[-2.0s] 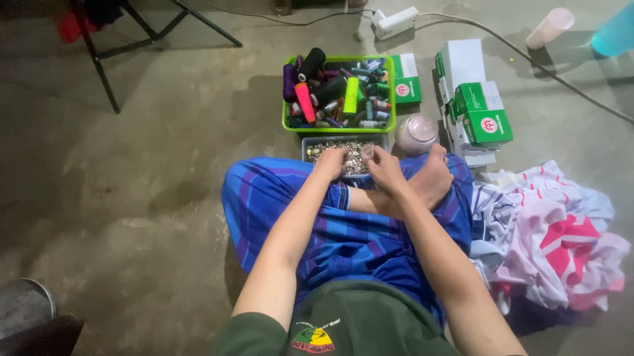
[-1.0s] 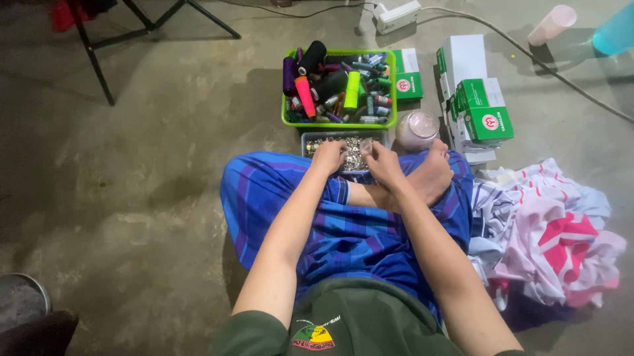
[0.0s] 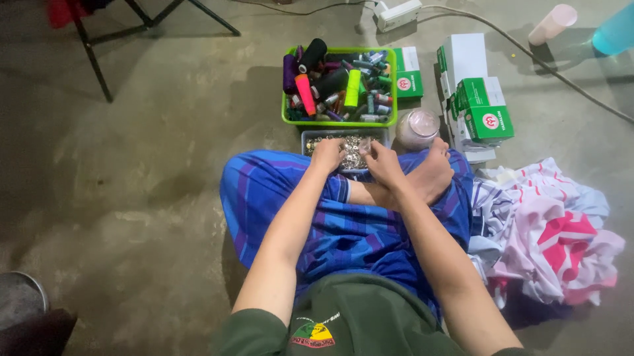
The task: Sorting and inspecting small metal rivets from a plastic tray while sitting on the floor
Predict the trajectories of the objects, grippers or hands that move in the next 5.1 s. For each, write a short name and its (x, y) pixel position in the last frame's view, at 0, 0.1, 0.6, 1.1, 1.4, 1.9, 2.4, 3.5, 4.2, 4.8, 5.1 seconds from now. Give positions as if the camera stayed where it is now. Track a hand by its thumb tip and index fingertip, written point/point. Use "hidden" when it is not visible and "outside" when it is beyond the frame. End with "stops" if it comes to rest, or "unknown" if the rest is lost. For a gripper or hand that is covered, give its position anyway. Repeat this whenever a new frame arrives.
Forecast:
left hand: (343, 150)/(342, 146) (342, 153)/(342, 149) (341, 156)/(344, 155) (341, 156)/(342, 153) (343, 157)/(341, 153) (347, 160)/(343, 157) (344, 142)/(346, 138) (353, 153)/(352, 149) (360, 159)/(358, 155) (345, 159)/(344, 153) (343, 152)/(341, 153)
right hand: (364, 156)/(369, 155) (364, 156)/(369, 155) (362, 155)/(368, 155) (362, 155)/(368, 155) (360, 155)/(367, 155) (361, 155)/(366, 155) (357, 156)/(365, 154) (355, 162)/(354, 155) (356, 160)/(352, 157) (364, 150)/(370, 151) (362, 149)/(368, 150)

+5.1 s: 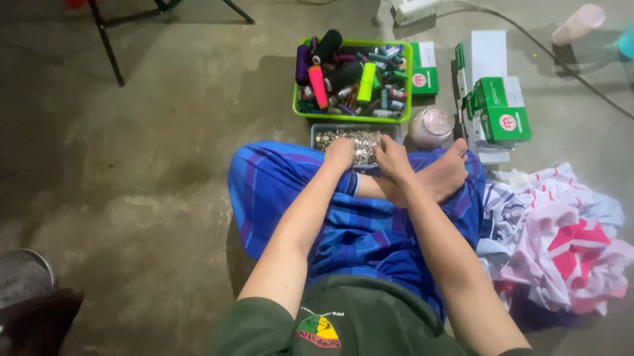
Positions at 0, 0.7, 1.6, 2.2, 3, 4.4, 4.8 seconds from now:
left hand: (353, 148)/(351, 149) (353, 146)/(350, 147) (362, 146)/(356, 147) (363, 149)/(361, 149) (362, 151)/(358, 148) (359, 145)/(363, 143) (362, 147)/(364, 144)
right hand: (373, 146)/(379, 147) (387, 139)/(392, 146) (369, 145)/(377, 144) (367, 148)/(367, 155) (366, 146)/(366, 150) stops

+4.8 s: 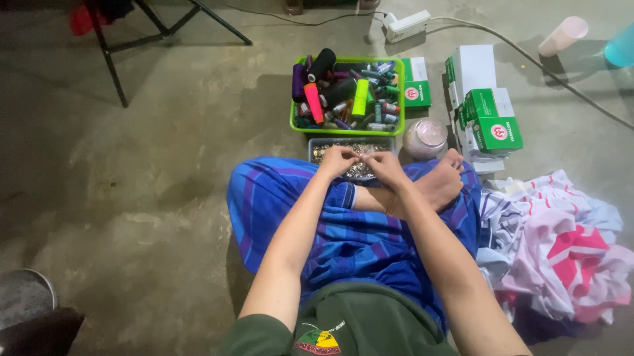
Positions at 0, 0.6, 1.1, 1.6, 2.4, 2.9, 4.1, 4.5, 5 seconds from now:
small clear plastic bag of rivets: (366, 156) (364, 161) (362, 159) (361, 160) (360, 157) (379, 180) (335, 191) (342, 195) (345, 198)
left hand: (358, 159)/(360, 157) (360, 156)/(361, 153) (360, 155)/(360, 152) (361, 158)/(361, 152) (362, 155)/(362, 151) (382, 170)/(382, 171) (345, 191)/(342, 188) (349, 192)/(349, 190) (350, 197)/(352, 194)
right hand: (364, 158)/(363, 161) (360, 166)/(365, 167) (360, 166)/(366, 164) (358, 164)/(364, 162) (361, 168)/(363, 164) (370, 193)/(377, 191) (409, 197)/(430, 180) (427, 219)/(443, 203) (484, 248)/(483, 245)

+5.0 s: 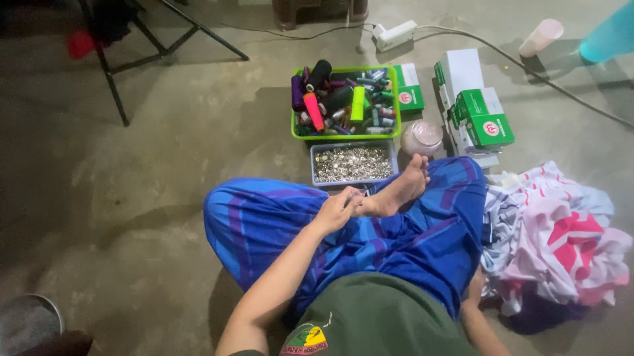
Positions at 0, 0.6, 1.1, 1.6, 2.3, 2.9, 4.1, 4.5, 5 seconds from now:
small clear plastic bag of rivets: (354, 200) (384, 196) (405, 199) (388, 193) (374, 192) (366, 203) (362, 193) (358, 195) (358, 199)
left hand: (359, 199)/(360, 195) (397, 198)/(398, 189) (422, 201)/(416, 198) (405, 195)/(404, 190) (390, 193)/(392, 190) (376, 202)/(376, 205) (374, 189)/(366, 194) (364, 186)/(363, 186) (360, 189)/(362, 189)
right hand: (488, 240)/(486, 238) (487, 239)/(487, 242) (494, 246)/(499, 254) (506, 216)/(518, 206) (418, 232)/(436, 233) (473, 229)/(482, 207) (389, 208)/(387, 198) (381, 200)/(387, 195) (374, 198)/(374, 181)

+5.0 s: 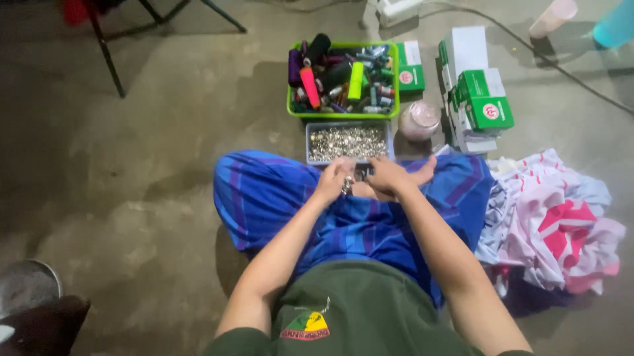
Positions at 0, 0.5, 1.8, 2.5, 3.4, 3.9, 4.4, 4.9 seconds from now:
small clear plastic bag of rivets: (348, 177) (357, 182) (353, 169) (337, 151) (346, 156) stops
left hand: (350, 166)/(353, 167) (361, 170)/(361, 169) (362, 161)/(361, 163) (346, 150)/(341, 146) (355, 160)/(345, 152) (356, 163)/(348, 152) stops
right hand: (366, 177)/(367, 160) (369, 167)/(370, 159) (362, 166)/(361, 169) (364, 171)/(363, 172) (364, 165)/(366, 164) (362, 164)/(364, 162) (361, 160)/(365, 160) (361, 165)/(363, 164)

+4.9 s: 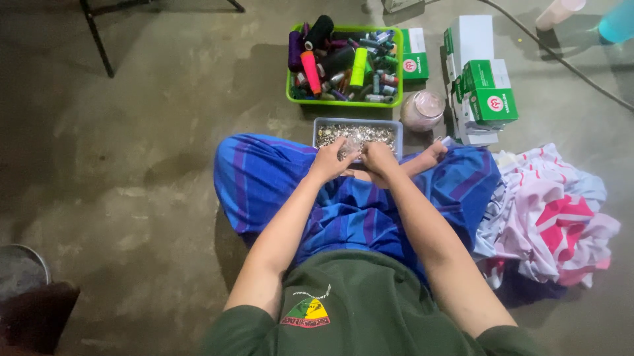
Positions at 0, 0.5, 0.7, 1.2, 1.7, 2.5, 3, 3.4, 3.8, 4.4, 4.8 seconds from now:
small clear plastic bag of rivets: (350, 148) (347, 148) (346, 148) (348, 149) (347, 148) (348, 154) (344, 152) (345, 151) (351, 154) (366, 148) (350, 164)
left hand: (358, 155)/(348, 143) (357, 155)/(349, 144) (358, 154)/(349, 143) (357, 155)/(349, 145) (359, 154)/(350, 142) (353, 160)/(352, 146) (348, 156)/(345, 148) (348, 154)/(347, 144) (350, 166)/(350, 148) (376, 148)/(375, 138) (359, 170)/(359, 155)
right hand: (361, 155)/(363, 154) (360, 154)/(361, 154) (363, 148)/(365, 148) (366, 148)/(367, 143) (368, 150)/(365, 145) (351, 149)/(352, 146) (363, 174)/(365, 166) (364, 190)/(362, 180) (372, 158)/(370, 149) (372, 154)/(371, 149) (413, 200)/(427, 163)

